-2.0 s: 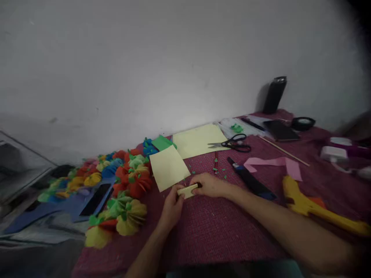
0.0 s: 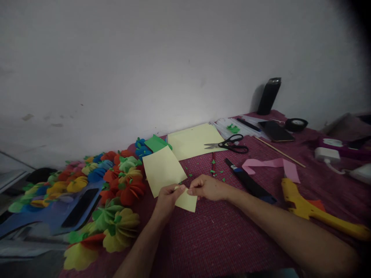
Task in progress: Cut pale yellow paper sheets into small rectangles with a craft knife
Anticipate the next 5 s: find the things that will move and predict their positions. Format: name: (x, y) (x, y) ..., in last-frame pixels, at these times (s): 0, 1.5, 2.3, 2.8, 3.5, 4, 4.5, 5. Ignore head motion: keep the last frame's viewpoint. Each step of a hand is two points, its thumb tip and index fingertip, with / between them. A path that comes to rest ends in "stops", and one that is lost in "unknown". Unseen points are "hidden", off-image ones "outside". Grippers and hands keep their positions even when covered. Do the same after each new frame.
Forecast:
small folded pale yellow paper: (187, 200) (187, 200) (191, 194) (192, 194) (189, 200) (187, 201) (185, 201) (188, 202)
left hand: (185, 187)/(187, 194) (188, 190)/(189, 190) (185, 196)/(186, 182) (187, 198)/(190, 186) (186, 190)/(188, 192) (186, 190)/(186, 190) (185, 189)/(184, 190) (186, 190)/(186, 195)
right hand: (189, 193)/(195, 200) (189, 192)/(195, 198) (196, 189)/(195, 190) (197, 191)/(196, 192) (190, 193)/(197, 199) (190, 192)/(196, 199) (189, 193)/(192, 200) (189, 194)/(199, 199)

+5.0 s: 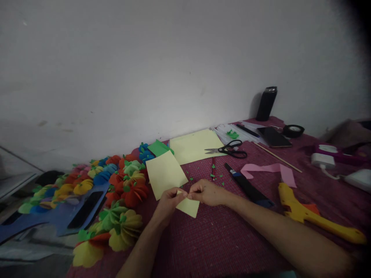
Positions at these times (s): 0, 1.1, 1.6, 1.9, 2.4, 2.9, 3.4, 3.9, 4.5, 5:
small folded pale yellow paper: (188, 205) (185, 214) (189, 178) (189, 181) (169, 218) (162, 220) (159, 228) (157, 227) (166, 232) (166, 232)
pale yellow paper sheet: (166, 174) (166, 174) (166, 174) (166, 174) (166, 174) (166, 174) (166, 174) (166, 174) (165, 175) (182, 176)
left hand: (186, 193)/(187, 197) (185, 215)/(184, 206) (207, 219)/(194, 196) (188, 227)/(188, 214) (178, 219)/(178, 214) (166, 241)/(151, 221) (177, 259)/(171, 232) (183, 268)/(175, 232) (163, 243)/(175, 230) (151, 198)/(169, 194)
right hand: (189, 197)/(199, 202) (186, 202)/(188, 206) (195, 174)/(197, 179) (193, 177)/(196, 181) (173, 206)/(174, 209) (166, 203)/(168, 207) (169, 204)/(167, 206) (173, 228)/(168, 230) (182, 175)/(181, 168) (194, 170)/(189, 164)

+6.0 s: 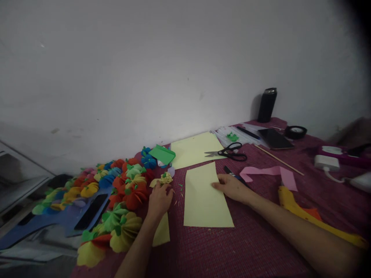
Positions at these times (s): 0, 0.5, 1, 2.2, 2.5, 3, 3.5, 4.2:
pale yellow paper sheet: (205, 195) (205, 197) (200, 195) (201, 205) (199, 202) (205, 209) (203, 214) (202, 226)
clump of yellow paper scraps: (166, 178) (170, 171) (168, 175) stops
left hand: (172, 189)/(171, 186) (173, 183)/(171, 177) unknown
right hand: (213, 185)/(211, 187) (214, 187)/(212, 189) (211, 184)/(210, 189) (210, 188)/(210, 194) (210, 192)/(210, 198) (214, 187)/(209, 186) (213, 191)/(208, 194) (213, 205)/(209, 205)

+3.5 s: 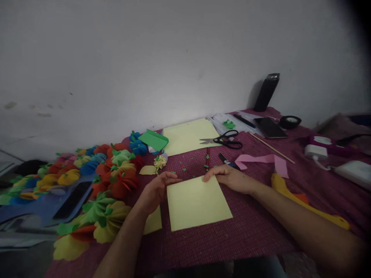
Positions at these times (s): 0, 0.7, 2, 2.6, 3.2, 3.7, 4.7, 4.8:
pale yellow paper sheet: (198, 202) (196, 213) (198, 217) (199, 223) (199, 228) (200, 231) (211, 200) (208, 200)
left hand: (172, 181)/(178, 178) (187, 194)/(187, 197) (192, 197)/(194, 201) (192, 198)/(193, 202) (195, 200)/(194, 209) (196, 202)/(195, 211) (180, 188)/(180, 166) (188, 198)/(195, 185)
right hand: (209, 179)/(204, 182) (208, 193)/(204, 192) (205, 192)/(205, 193) (206, 195)/(205, 194) (207, 198)/(208, 199) (202, 202)/(202, 205) (211, 181)/(211, 183) (209, 182)/(210, 185)

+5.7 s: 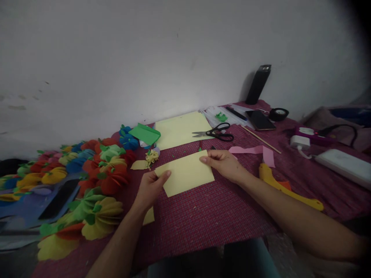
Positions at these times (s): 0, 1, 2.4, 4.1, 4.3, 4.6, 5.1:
pale yellow paper sheet: (186, 173) (186, 175) (181, 160) (192, 161) (188, 173) (187, 176) (189, 192)
left hand: (171, 173)/(174, 171) (170, 172)/(173, 170) (196, 173)/(196, 166) (157, 184)/(168, 175) (168, 174)/(165, 163) (171, 173)/(172, 169) (171, 187)/(173, 179)
right hand: (203, 159)/(202, 164) (203, 159)/(202, 167) (208, 153)/(207, 160) (219, 147)/(213, 148) (213, 153)/(207, 154) (207, 158)/(204, 160) (202, 166)/(203, 174)

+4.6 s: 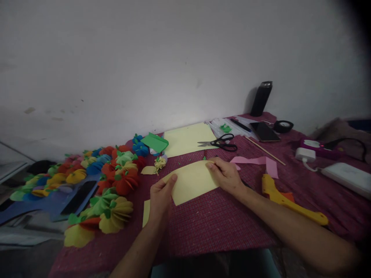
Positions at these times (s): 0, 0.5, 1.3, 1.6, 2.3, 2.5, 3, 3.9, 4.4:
pale yellow paper sheet: (190, 181) (192, 194) (190, 188) (193, 188) (193, 188) (189, 184) (184, 181) (182, 222) (196, 250)
left hand: (176, 176)/(178, 174) (176, 189)/(178, 182) (183, 185)/(184, 184) (186, 187)/(187, 187) (185, 186)/(186, 184) (183, 183)/(183, 180) (176, 181)/(176, 178) (144, 185)/(139, 174) (207, 220)/(206, 228)
right hand: (209, 165)/(206, 167) (204, 172)/(205, 179) (199, 184)/(193, 181) (204, 170)/(199, 171) (203, 170)/(200, 175) (202, 173)/(199, 178) (199, 183)/(199, 186) (208, 215)/(209, 216) (216, 230)/(215, 231)

